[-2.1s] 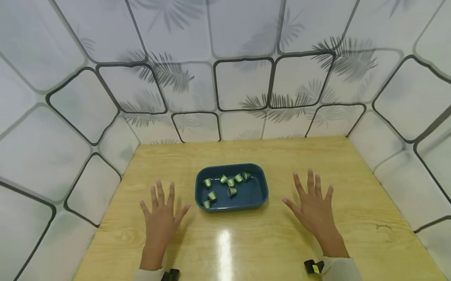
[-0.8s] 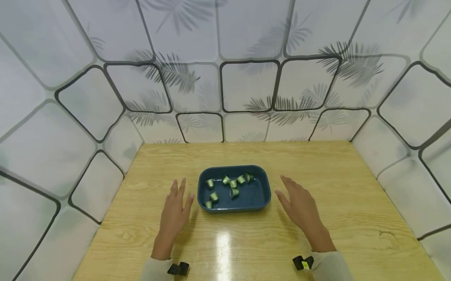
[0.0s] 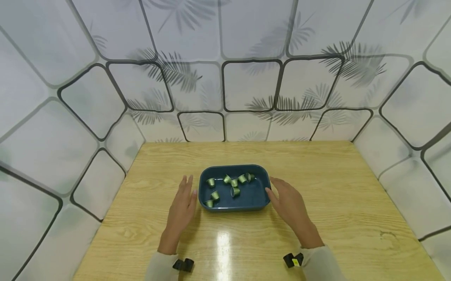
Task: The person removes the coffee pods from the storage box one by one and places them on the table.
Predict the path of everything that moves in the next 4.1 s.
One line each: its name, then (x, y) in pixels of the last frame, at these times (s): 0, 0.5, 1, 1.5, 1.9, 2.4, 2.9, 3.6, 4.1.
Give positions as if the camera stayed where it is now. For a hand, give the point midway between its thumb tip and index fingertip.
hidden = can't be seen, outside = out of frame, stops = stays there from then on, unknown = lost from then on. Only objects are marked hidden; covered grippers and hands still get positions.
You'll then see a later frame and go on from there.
left hand: (194, 183) (199, 181) (205, 184) (208, 186) stops
right hand: (267, 184) (257, 186) (248, 189) (240, 190) (237, 190) (232, 190) stops

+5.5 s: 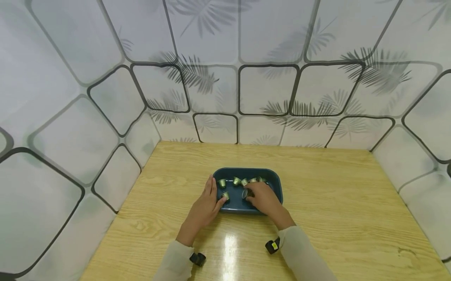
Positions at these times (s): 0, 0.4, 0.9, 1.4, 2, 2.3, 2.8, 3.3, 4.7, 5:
green coffee pod with silver lid: (247, 194) (250, 194) (252, 194) (254, 193) (257, 192) (260, 191) (265, 189) (269, 188) (285, 181) (288, 181)
right hand: (244, 193) (247, 194) (249, 194) (252, 193) (256, 191) (259, 191) (264, 190) (268, 188) (284, 182) (286, 182)

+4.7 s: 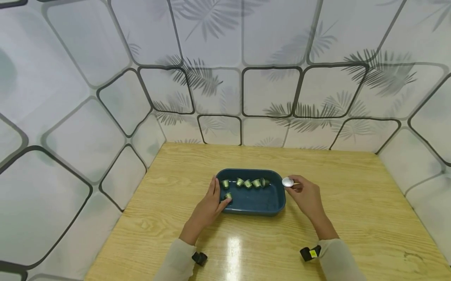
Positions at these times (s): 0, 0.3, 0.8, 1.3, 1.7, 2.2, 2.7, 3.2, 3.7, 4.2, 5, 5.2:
right hand: (287, 183) (289, 183) (290, 184) (291, 185) (291, 186) (291, 187) (291, 187) (293, 189) (295, 190) (296, 190) (287, 181) (283, 180)

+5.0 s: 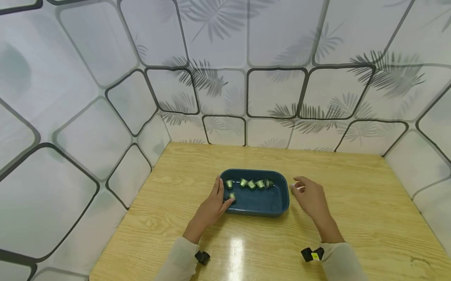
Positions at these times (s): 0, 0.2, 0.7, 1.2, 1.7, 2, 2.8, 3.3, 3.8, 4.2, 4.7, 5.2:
right hand: (291, 182) (287, 181) (278, 182) (273, 182) (268, 184) (266, 184) (260, 184) (258, 183) (257, 185) (256, 187) stops

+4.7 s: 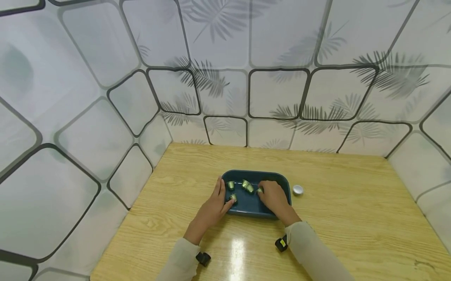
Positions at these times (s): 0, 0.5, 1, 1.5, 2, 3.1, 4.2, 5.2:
green coffee pod with silver lid: (259, 190) (260, 192) (262, 192) (264, 192) (269, 192) (281, 193) (297, 194) (311, 193)
right hand: (257, 189) (259, 190) (260, 191) (263, 192) (268, 191) (279, 193) (296, 193) (309, 194)

